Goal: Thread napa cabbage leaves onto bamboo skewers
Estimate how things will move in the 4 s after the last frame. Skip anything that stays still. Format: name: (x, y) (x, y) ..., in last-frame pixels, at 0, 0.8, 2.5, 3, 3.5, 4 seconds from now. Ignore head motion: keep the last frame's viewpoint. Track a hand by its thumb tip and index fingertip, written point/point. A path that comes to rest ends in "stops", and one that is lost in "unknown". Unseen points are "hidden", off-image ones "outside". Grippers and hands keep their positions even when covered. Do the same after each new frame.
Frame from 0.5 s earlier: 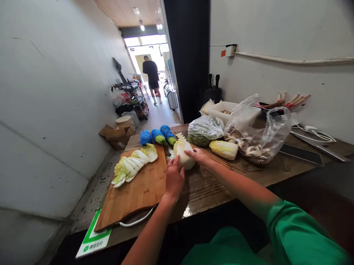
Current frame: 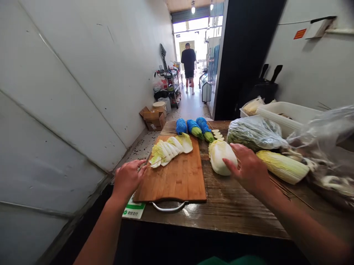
skewer of stacked cabbage leaves: (169, 149) (175, 146) (253, 121) (252, 124) stops
long narrow cabbage leaf: hidden hidden (179, 150) (173, 158) (190, 158) (190, 158)
left hand: (148, 166)/(148, 163) (172, 165)/(173, 162) (176, 163)/(172, 151) (160, 164)/(158, 157) (165, 165)/(160, 159) unknown
right hand: (225, 159)/(230, 145) (171, 158)/(177, 158) (273, 129)/(274, 132) (262, 181)/(261, 181) (265, 179)/(266, 183) (276, 177)/(277, 181)

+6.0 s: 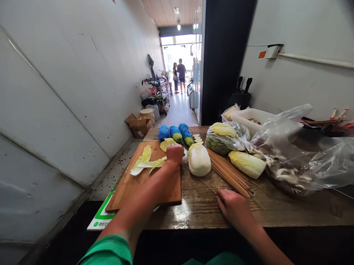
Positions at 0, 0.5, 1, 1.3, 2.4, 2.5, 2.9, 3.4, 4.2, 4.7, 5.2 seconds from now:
single bamboo skewer: (208, 186) (207, 186) (207, 185) (205, 188) (192, 195) (192, 195) (193, 194) (193, 191) stops
small folded cabbage leaf: (145, 155) (146, 155) (149, 151) (165, 167) (173, 172) (174, 174) (179, 174) (176, 166) (175, 170) (178, 177) (182, 171)
left hand: (183, 149)/(180, 149) (146, 166)/(152, 165) (152, 162)/(155, 162) (170, 179)/(170, 172) (160, 180)/(163, 176) (160, 181)/(162, 178) (165, 182)/(166, 179) (168, 178)/(168, 172) (167, 182)/(167, 173) (167, 178)/(170, 175) (169, 176)/(170, 172)
right hand: (220, 195)/(218, 198) (220, 198)/(216, 193) (221, 198)/(216, 193) (226, 211)/(216, 198) (215, 212)/(204, 201) (215, 211)/(204, 201) (211, 207)/(201, 195) (205, 199)/(194, 190) (206, 197)/(196, 189) (207, 197)/(197, 187) (207, 200)/(198, 191)

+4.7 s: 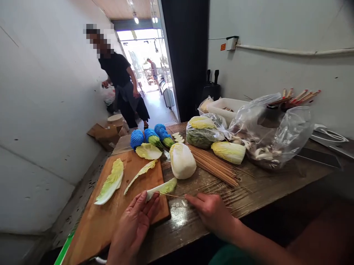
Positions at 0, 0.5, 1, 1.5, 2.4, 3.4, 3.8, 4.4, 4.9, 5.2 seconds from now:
single bamboo skewer: (180, 197) (180, 198) (180, 198) (180, 198) (181, 197) (174, 201) (177, 206) (173, 208) (172, 210) (171, 210)
small folded cabbage leaf: (162, 188) (164, 181) (164, 181) (163, 180) (164, 180) (160, 178) (161, 180) (162, 181) stops
right hand: (198, 203)/(186, 195) (199, 206)/(187, 199) (198, 207)/(187, 199) (199, 206)/(187, 198) (199, 206)/(187, 198) (190, 214)/(180, 200) (189, 221)/(177, 208) (188, 223)/(174, 209) (185, 226)/(174, 213) (184, 226)/(172, 213)

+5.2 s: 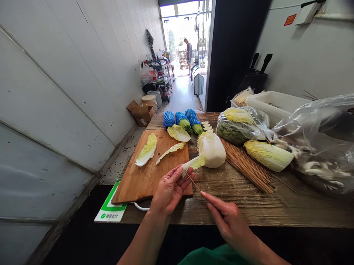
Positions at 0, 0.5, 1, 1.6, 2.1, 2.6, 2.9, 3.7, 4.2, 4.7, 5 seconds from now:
single bamboo skewer: (199, 189) (198, 185) (196, 176) (197, 177) (197, 178) (198, 178) (196, 177) (199, 179) (199, 180) (202, 185) (199, 184)
small folded cabbage leaf: (194, 163) (196, 166) (201, 169) (201, 168) (201, 169) (201, 169) (200, 168) (202, 169) (202, 170) stops
left hand: (183, 170)/(185, 167) (185, 171)/(188, 168) (191, 173)/(193, 170) (191, 173)/(192, 170) (191, 174)/(192, 171) (191, 174)/(192, 171) (190, 174)/(192, 170) (192, 174)/(193, 171) stops
right hand: (210, 206)/(199, 192) (209, 203)/(198, 186) (205, 193)/(196, 179) (210, 200)/(198, 178) (213, 202)/(199, 179) (213, 202)/(199, 179) (209, 200)/(197, 178) (211, 201)/(199, 180) (210, 198)/(199, 180) (207, 193)/(200, 191) (201, 188)/(198, 192)

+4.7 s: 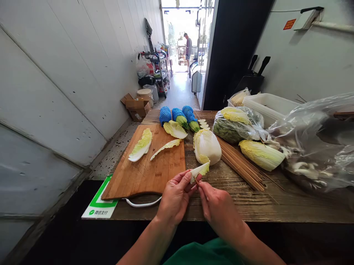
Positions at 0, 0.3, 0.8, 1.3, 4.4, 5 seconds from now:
single bamboo skewer: (197, 183) (194, 181) (188, 185) (189, 181) hidden (185, 195)
small folded cabbage leaf: (200, 171) (199, 170) (195, 171) (198, 172) hidden (191, 187)
long narrow cabbage leaf: (165, 147) (165, 147) (165, 147) (167, 147) (185, 156) (177, 165)
left hand: (191, 173)/(192, 171) (189, 172)/(189, 170) (184, 177)/(184, 175) (158, 159)/(160, 155) (170, 169)/(175, 163) (163, 172)/(166, 166)
right hand: (202, 190)/(194, 189) (196, 185)/(193, 189) (195, 193)/(186, 191) (198, 191)/(190, 187) unknown

